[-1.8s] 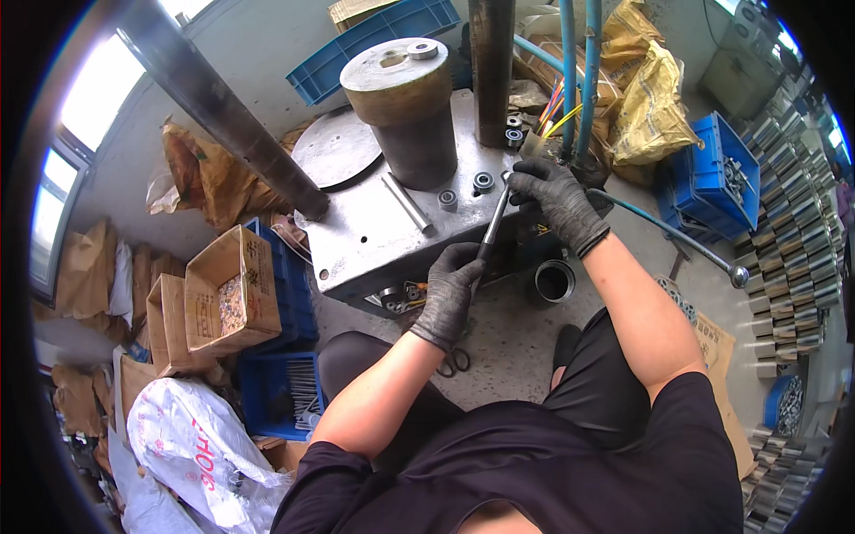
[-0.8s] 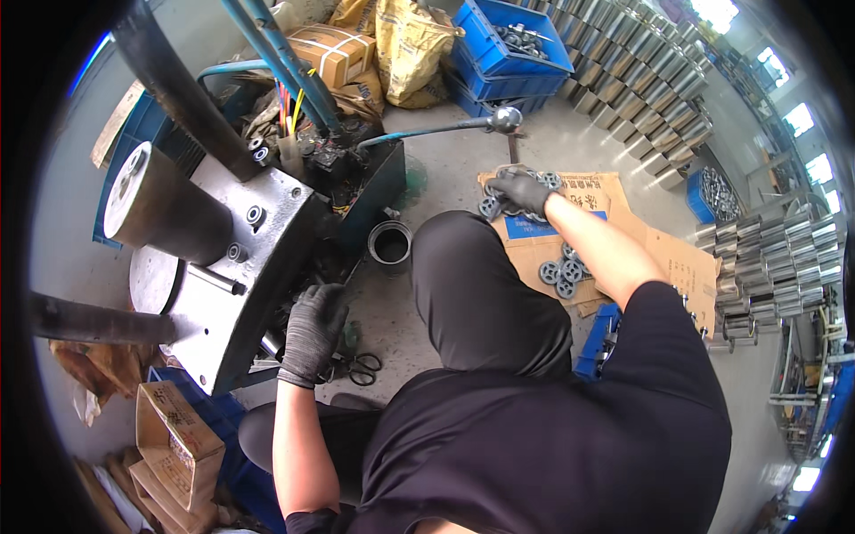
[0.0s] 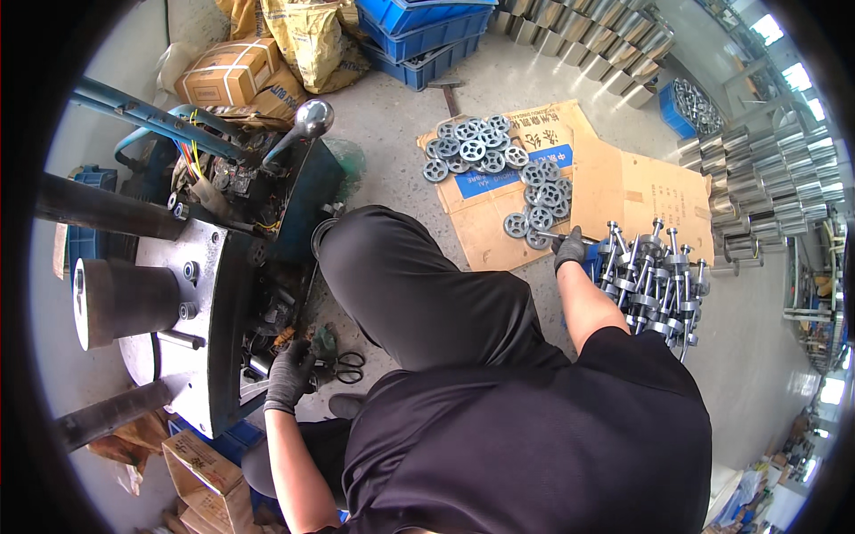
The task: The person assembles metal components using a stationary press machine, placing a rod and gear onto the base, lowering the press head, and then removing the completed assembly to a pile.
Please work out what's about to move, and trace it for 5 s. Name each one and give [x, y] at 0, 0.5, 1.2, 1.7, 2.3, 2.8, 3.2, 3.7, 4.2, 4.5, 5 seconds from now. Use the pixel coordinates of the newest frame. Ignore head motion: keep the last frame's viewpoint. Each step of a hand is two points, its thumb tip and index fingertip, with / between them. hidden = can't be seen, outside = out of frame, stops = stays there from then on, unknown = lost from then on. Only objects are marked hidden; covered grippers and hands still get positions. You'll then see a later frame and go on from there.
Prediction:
steel shaft with collar: [558, 238] [547, 229] hidden hidden hidden [514, 249] [509, 251] [487, 206] [451, 140] [270, 222] [237, 334]
spoked metal gear: [516, 224] [516, 224] [516, 224] [515, 224] [501, 239] [513, 235] [513, 233] [464, 235] [371, 242] [284, 252] [273, 359]
left hand: [312, 355]/[307, 343] [311, 357]/[308, 346] [310, 361]/[307, 350] [317, 354]/[312, 344] [315, 358]/[311, 349] [316, 366]/[312, 359] [319, 371]/[313, 366] [326, 350]/[319, 346] [315, 336]/[304, 318] [297, 318]/[279, 297] [262, 328]/[265, 321]
right hand: [577, 225]/[564, 236] [555, 213]/[548, 219] [516, 205]/[516, 212] [512, 228]/[514, 224] [495, 246]/[499, 240] [520, 283]/[518, 278] [522, 275]/[514, 262] [492, 265]/[500, 260] [440, 156]/[444, 154] [271, 238]/[288, 225] [249, 281]/[230, 280]

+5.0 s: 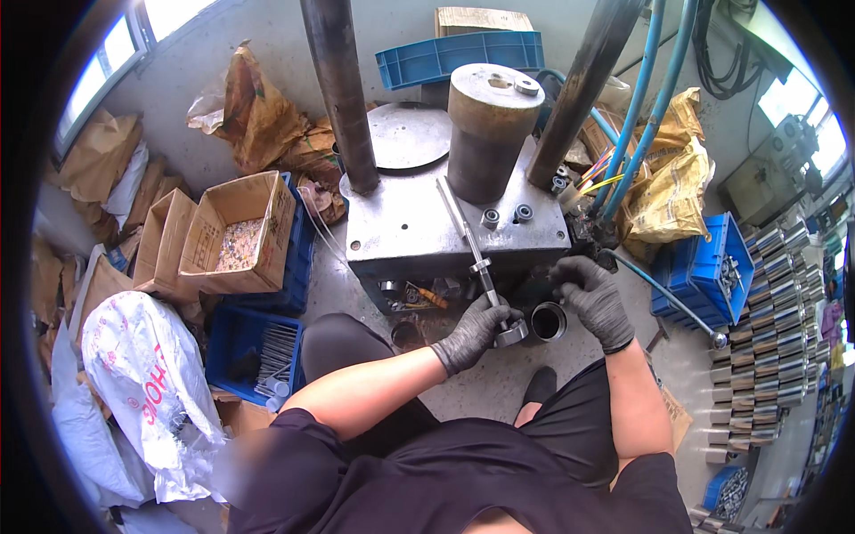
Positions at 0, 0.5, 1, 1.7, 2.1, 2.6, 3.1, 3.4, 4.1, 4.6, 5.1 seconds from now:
steel shaft with collar: [485, 278] [480, 277] [467, 254] [447, 146] [478, 30] [491, 42] [495, 40] stops
spoked metal gear: [509, 335] [505, 323] [489, 297] [470, 174] [489, 77] [508, 77] [505, 76] [509, 77] stops
steel sleeve tube: [452, 206] [449, 206] [443, 191] [409, 65] outside outside outside outside outside outside outside
blue lever with ball knob: [664, 292] [664, 292] [656, 285] [650, 285] [651, 285] [654, 290] [640, 314] stops
left hand: [508, 306]/[510, 304] [501, 299]/[504, 301] [488, 266]/[491, 276] [472, 158]/[470, 143] [494, 54]/[489, 53] [507, 62]/[499, 56] [507, 44]/[490, 15] [514, 25]/[502, 28] [518, 23]/[507, 29] [519, 27]/[502, 29] [516, 44]/[500, 29]
right hand: [562, 291]/[553, 271] [585, 282]/[579, 267] [684, 291]/[686, 284] [675, 323]/[674, 303] [673, 322]/[673, 304] [669, 342]/[663, 319] [648, 381]/[650, 377] [649, 377]/[652, 375] [655, 372]/[657, 365] stops

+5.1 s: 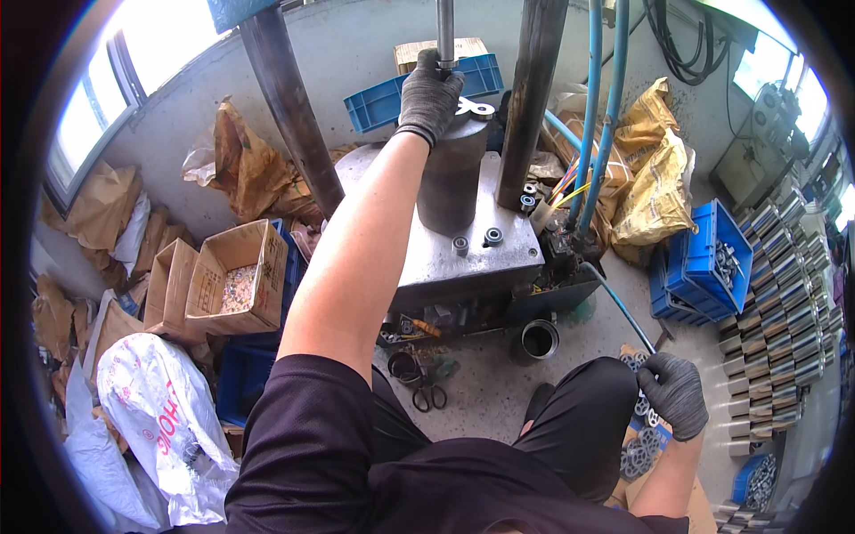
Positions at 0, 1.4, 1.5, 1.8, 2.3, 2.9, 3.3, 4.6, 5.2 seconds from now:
steel sleeve tube: [445, 27] [446, 32] [442, 33] [446, 33] [445, 39] stops
blue lever with ball knob: [625, 314] [630, 307] [629, 305] [630, 314] [629, 313] [629, 309] [630, 306] [652, 260] [647, 225]
left hand: [460, 74]/[444, 61] [441, 64]/[448, 64] [441, 65]/[448, 66] [446, 67]/[452, 65] [444, 71]/[453, 69] [438, 77]/[450, 75] [440, 77]/[452, 76] [442, 78]/[452, 77] [439, 65]/[442, 67]
right hand: [645, 373]/[648, 370] [649, 369]/[647, 358] [650, 361]/[647, 349] [644, 382]/[642, 374] [646, 375]/[646, 365] [651, 367]/[646, 357] [652, 361]/[647, 350] [699, 216]/[701, 209] [673, 137]/[682, 140]

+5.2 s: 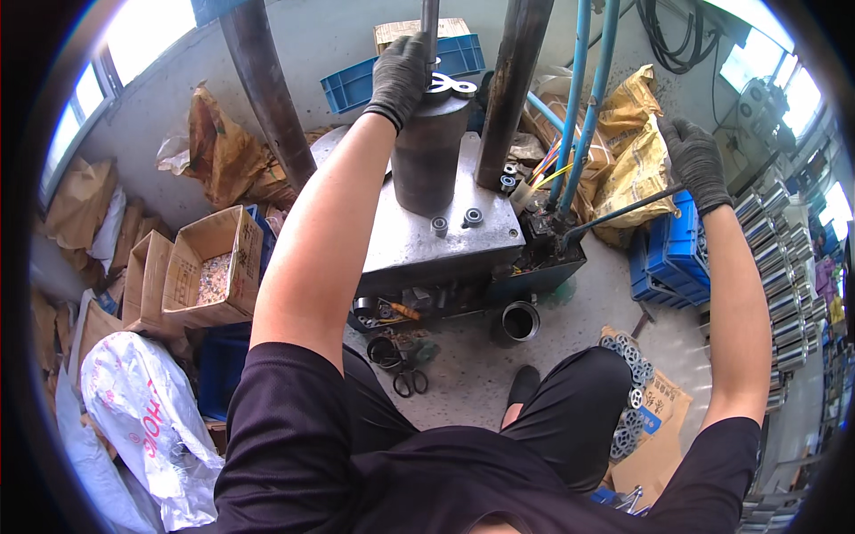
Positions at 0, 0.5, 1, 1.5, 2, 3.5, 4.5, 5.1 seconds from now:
spoked metal gear: [437, 84] [434, 87] [434, 87] [434, 87] [434, 87] [435, 87] [440, 86] [403, 61]
steel sleeve tube: [430, 21] [433, 23] [433, 23] [433, 23] [433, 23] [424, 17] [430, 19] [311, 52]
blue lever with ball knob: [631, 208] [633, 208] [632, 224] [632, 276] stops
left hand: [422, 43]/[425, 46] [416, 37]/[418, 52] [459, 222]/[454, 202] [443, 228]/[441, 223] [433, 219]/[425, 216] [437, 71]/[428, 62] [444, 73]/[432, 63] [390, 46]/[365, 43]
right hand: [660, 122]/[669, 126] [661, 130]/[670, 136] [678, 163]/[679, 160] [610, 313]/[612, 300] [506, 286]/[505, 272] [490, 261]/[493, 244] [458, 88]/[458, 80] [442, 91]/[454, 69]

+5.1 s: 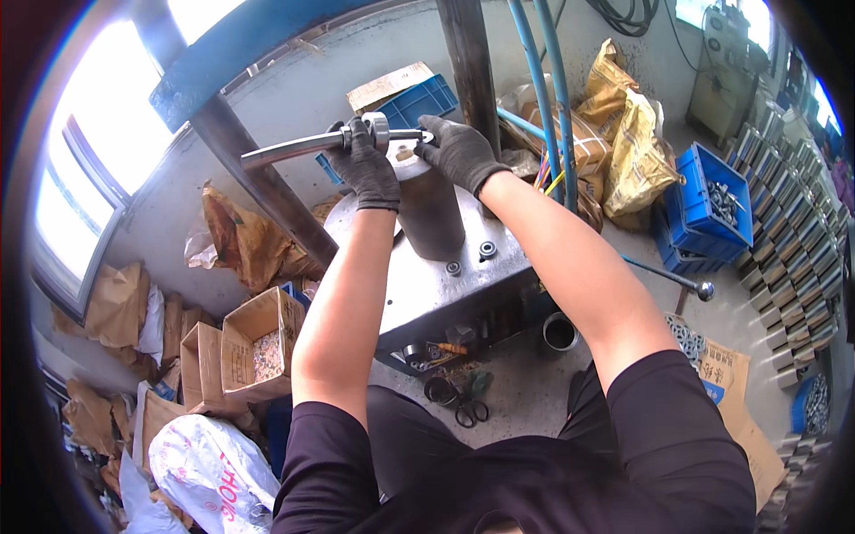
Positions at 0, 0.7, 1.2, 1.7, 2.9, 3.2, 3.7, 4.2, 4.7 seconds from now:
steel shaft with collar: [393, 135] [397, 126] [405, 128] [404, 127] [412, 116] stops
spoked metal gear: [375, 131] [389, 116] [393, 116] [390, 112] [415, 86] [419, 86] stops
steel sleeve tube: [293, 148] [317, 84] [320, 85] [315, 76] [391, 39] [391, 44] [381, 39] [386, 37] [388, 35]
blue lever with ball knob: [655, 270] [655, 270] [642, 258] [614, 211] [631, 249] [634, 254] [629, 262] [631, 286] [633, 277]
left hand: [359, 121]/[337, 124] [384, 103]/[367, 98] [390, 100]/[373, 98] [384, 101]/[369, 96] [416, 75]/[402, 73] [415, 77]/[401, 74] [411, 81]/[397, 76] [416, 77]/[402, 73] [419, 77]/[405, 74]
right hand: [419, 146]/[424, 121] [542, 219]/[537, 213] [668, 261]/[668, 253] [618, 116]/[618, 112] [668, 231]/[665, 220] [679, 255]/[669, 233] [674, 287]/[659, 277] [665, 353]/[663, 347] [666, 323]/[660, 312]

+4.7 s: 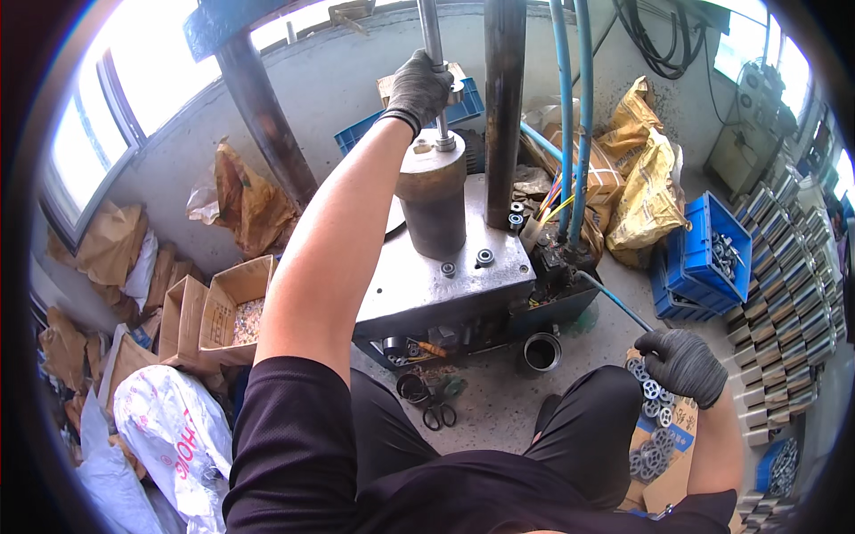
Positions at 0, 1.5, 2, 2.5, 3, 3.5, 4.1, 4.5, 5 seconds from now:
blue lever with ball knob: [623, 307] [630, 273] [619, 302] [621, 314] [621, 314] [633, 248] [619, 313] stops
right hand: [647, 357]/[643, 346] [672, 242]/[669, 218] [651, 338]/[641, 320] [640, 376]/[640, 367] [645, 372]/[639, 360] [670, 165]/[668, 150] [642, 373]/[639, 363] [644, 371]/[638, 359] [645, 361]/[640, 350]

